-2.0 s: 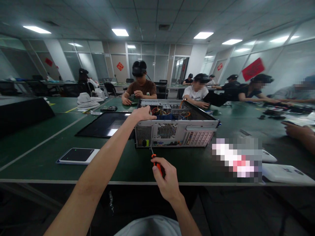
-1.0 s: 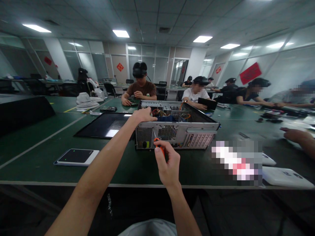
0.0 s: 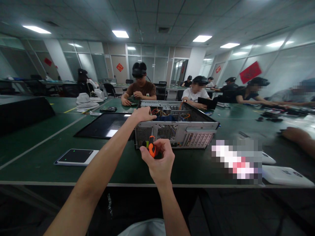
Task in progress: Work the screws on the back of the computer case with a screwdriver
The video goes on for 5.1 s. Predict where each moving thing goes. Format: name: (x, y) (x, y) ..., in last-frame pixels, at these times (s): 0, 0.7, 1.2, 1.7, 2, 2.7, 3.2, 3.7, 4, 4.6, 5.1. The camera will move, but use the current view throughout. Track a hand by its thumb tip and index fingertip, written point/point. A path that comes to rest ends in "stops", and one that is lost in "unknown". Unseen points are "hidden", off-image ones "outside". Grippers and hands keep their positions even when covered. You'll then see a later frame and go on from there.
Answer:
orange and black screwdriver: (152, 144) (160, 144) (157, 143) (158, 142) (160, 144) (158, 146) (158, 144) (158, 144) (160, 144) (159, 147) (158, 144)
left hand: (155, 116)/(150, 113) (150, 128)/(158, 116) (154, 128)/(162, 122) (155, 127)/(161, 123) (155, 127)/(162, 123) (154, 126)/(161, 121) stops
right hand: (142, 147)/(153, 146) (155, 147)/(157, 139) (153, 151)/(158, 143) (154, 151)/(162, 141) (160, 152)/(158, 141) (152, 153)/(158, 146) (157, 154)/(155, 146) (156, 153)/(158, 145) (162, 154)/(161, 145) (163, 155)/(160, 147) (155, 153)/(159, 145)

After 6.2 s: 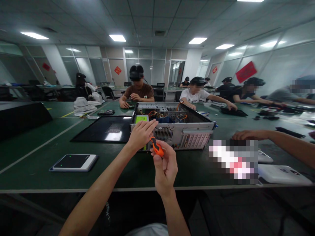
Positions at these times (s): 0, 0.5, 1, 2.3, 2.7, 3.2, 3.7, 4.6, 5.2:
orange and black screwdriver: (156, 146) (155, 145) (184, 148) (182, 145) (183, 146) (184, 146) (184, 147) (125, 174) (126, 173)
left hand: (149, 130)/(158, 122) (146, 128)/(152, 123) (144, 127)/(145, 124) (165, 162)/(165, 160) (161, 160)/(166, 157) (158, 159)/(163, 158) (158, 160)/(165, 156) (135, 153)/(129, 153) (136, 153)/(130, 153)
right hand: (156, 155)/(157, 143) (162, 156)/(160, 145) (202, 164)/(198, 150) (202, 158)/(196, 148) (202, 158)/(197, 148) (204, 159)/(199, 149) (204, 159)/(198, 149) (120, 190)/(119, 183) (122, 187)/(119, 180)

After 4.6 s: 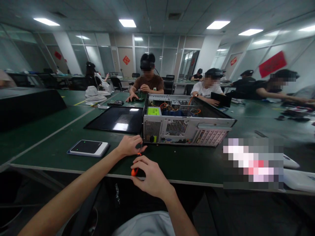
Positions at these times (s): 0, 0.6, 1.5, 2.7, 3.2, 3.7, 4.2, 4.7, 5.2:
orange and black screwdriver: (137, 164) (138, 163) (137, 163) (142, 163) (140, 160) (139, 163) (141, 159) (146, 156) (174, 156)
left hand: (145, 145)/(139, 144) (147, 145)/(140, 144) (145, 141)/(147, 139) (147, 139)/(157, 132) (147, 139)/(156, 130) (147, 139)/(157, 129) (146, 139)/(156, 129) (148, 137)/(156, 130) (146, 135)/(157, 132)
right hand: (132, 178)/(131, 171) (134, 176)/(132, 169) (135, 175)/(130, 163) (134, 173)/(135, 165) (135, 173)/(133, 161) (131, 174)/(134, 163) (137, 168)/(135, 156) (147, 163)/(139, 157) (192, 162)/(177, 158)

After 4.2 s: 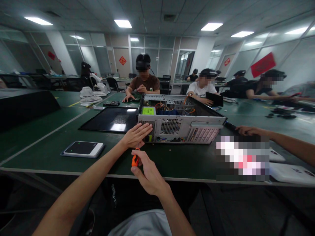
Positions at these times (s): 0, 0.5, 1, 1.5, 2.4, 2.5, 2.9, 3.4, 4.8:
orange and black screwdriver: (136, 157) (140, 154) (168, 153) (175, 151) (181, 151) (182, 151) (182, 151) (182, 151) (183, 149)
left hand: (142, 138)/(151, 129) (143, 137)/(152, 129) (141, 135)/(152, 131) (143, 137)/(152, 132) (139, 148)/(145, 149) (140, 148)/(146, 149) (137, 147)/(141, 147) (140, 147)/(143, 146) (160, 146)/(160, 145)
right hand: (131, 167)/(130, 155) (142, 161)/(134, 156) (184, 158)/(171, 155) (191, 153)/(179, 150) (200, 152)/(190, 152) (200, 153)/(190, 152) (200, 153)/(191, 152) (199, 153)/(191, 152) (197, 151)/(192, 150)

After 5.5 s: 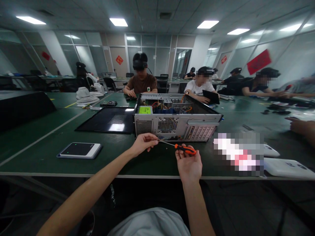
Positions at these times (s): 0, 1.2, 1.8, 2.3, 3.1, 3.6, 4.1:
orange and black screwdriver: (181, 148) (182, 148) (183, 150) (179, 148) (157, 140) (156, 140) (161, 136)
left hand: (160, 143)/(157, 141) (160, 145)/(158, 143) (160, 149)/(160, 142) (155, 143)/(159, 139) (151, 121)/(153, 111) (143, 119)/(146, 109) unknown
right hand: (197, 148)/(190, 148) (202, 147)/(190, 150) (203, 146)/(191, 147) (197, 146)/(185, 145) (157, 150)/(150, 142) (155, 149)/(149, 141) (165, 144)/(158, 137)

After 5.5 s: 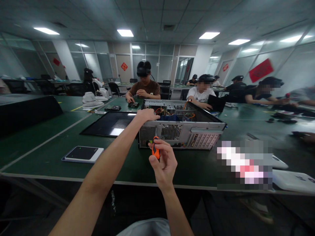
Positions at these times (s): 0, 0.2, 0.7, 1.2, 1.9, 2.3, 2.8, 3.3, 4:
right hand: (151, 156)/(155, 147) (150, 155)/(156, 148) (160, 155)/(158, 143) (158, 155)/(158, 144) (154, 153)/(157, 142) (155, 156)/(155, 146) (156, 151)/(158, 147) (152, 152)/(158, 149) (164, 146)/(161, 141)

